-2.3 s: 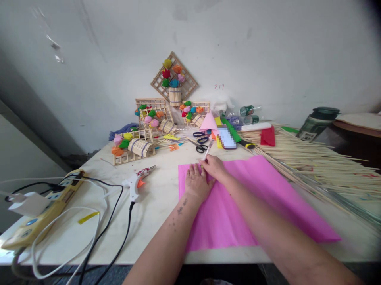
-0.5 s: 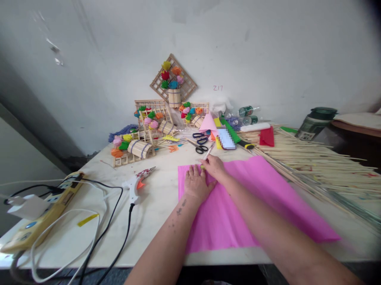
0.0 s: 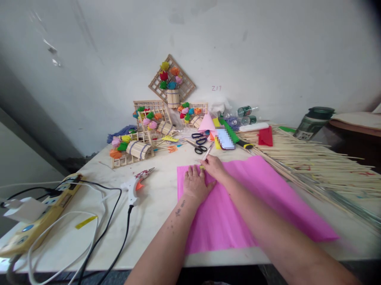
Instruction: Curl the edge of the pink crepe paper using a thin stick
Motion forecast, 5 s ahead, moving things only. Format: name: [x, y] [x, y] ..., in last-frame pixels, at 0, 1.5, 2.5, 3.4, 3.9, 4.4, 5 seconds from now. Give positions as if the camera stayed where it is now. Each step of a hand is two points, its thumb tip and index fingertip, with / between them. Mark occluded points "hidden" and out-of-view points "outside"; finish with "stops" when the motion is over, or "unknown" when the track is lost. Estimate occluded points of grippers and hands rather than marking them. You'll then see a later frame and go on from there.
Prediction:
left hand: [215, 180]/[202, 168] [215, 181]/[203, 167] [214, 180]/[203, 167] [213, 180]/[203, 168] [211, 178]/[203, 168] [206, 177]/[203, 169] [206, 177]/[203, 169]

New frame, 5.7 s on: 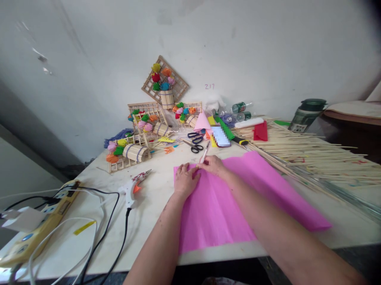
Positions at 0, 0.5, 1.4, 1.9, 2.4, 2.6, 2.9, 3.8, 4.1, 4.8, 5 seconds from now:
thin white pen-like stick: [205, 153] [206, 151] [206, 154] [206, 154] [206, 154] [206, 154] [205, 154] [210, 158] [213, 162] [208, 162] [203, 159]
left hand: [200, 174]/[198, 168] [200, 174]/[198, 167] [199, 174]/[192, 164] [199, 174]/[192, 164] [199, 174]/[192, 164] [199, 174]/[192, 164] [199, 174]/[192, 164] [199, 175]/[189, 162] [178, 165]/[166, 156] [198, 165]/[194, 160] [200, 169]/[197, 165]
right hand: [198, 165]/[200, 165] [198, 163]/[201, 164] [196, 165]/[199, 165] [196, 166]/[198, 164] [197, 164]/[198, 163] [196, 165]/[198, 164] [195, 165]/[198, 164] [202, 159]/[199, 157] [200, 159]/[199, 159] [201, 158]/[200, 156] [199, 158]/[198, 155]

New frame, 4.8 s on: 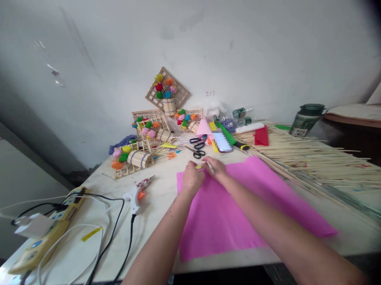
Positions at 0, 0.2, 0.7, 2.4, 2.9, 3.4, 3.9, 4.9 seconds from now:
pink crepe paper sheet: [241, 207] [239, 209] [238, 208] [236, 205] [236, 201] [236, 202] [230, 191] [230, 191]
thin white pen-like stick: [210, 167] [206, 164] [201, 162] [203, 159] [203, 162] [215, 157] [215, 165] [212, 174]
small round yellow piece: [199, 166] [199, 166] [198, 165] [197, 165] [197, 164] [206, 162] [208, 170] [208, 169]
left hand: [201, 171]/[197, 166] [202, 174]/[200, 170] [201, 176]/[200, 171] [192, 172]/[190, 167] [194, 172]/[194, 167] [204, 174]/[197, 169] [206, 176]/[198, 171] [211, 176]/[211, 171]
right hand: [204, 164]/[202, 161] [202, 164]/[201, 161] [200, 163]/[198, 162] [196, 159]/[195, 159] [196, 159]/[195, 160] [207, 159]/[204, 157] [209, 167]/[204, 165] [216, 163]/[208, 162]

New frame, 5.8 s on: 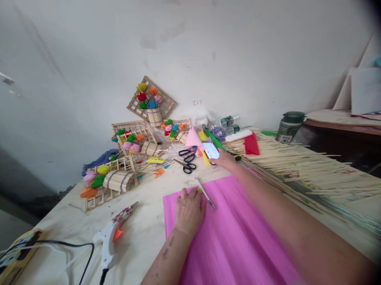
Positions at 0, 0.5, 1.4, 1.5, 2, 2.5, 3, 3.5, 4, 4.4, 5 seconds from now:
black smartphone: [211, 152] [210, 150] [209, 151] [209, 151] [210, 150] [215, 147] [220, 144] [233, 138] [233, 140] [237, 147] [237, 147]
right hand: [210, 160]/[218, 152] [207, 158]/[216, 150] [204, 155]/[214, 144] stops

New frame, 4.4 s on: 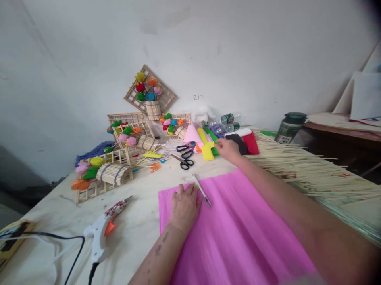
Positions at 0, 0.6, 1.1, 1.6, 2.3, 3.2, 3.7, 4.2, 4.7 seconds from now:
thin white pen-like stick: [202, 190] [204, 186] [206, 182] [209, 184] [208, 186] [209, 180] [202, 179] [205, 171] [202, 172]
left hand: [200, 195]/[200, 190] [200, 196]/[199, 188] [201, 198]/[198, 190] [201, 199]/[198, 189] [203, 198]/[197, 186] [205, 201]/[197, 187] stops
right hand: [216, 146]/[216, 144] [205, 175]/[203, 176] [199, 179]/[194, 175] [202, 189]/[193, 181] [200, 187]/[192, 182] [195, 179]/[194, 177] [196, 182]/[193, 180] stops

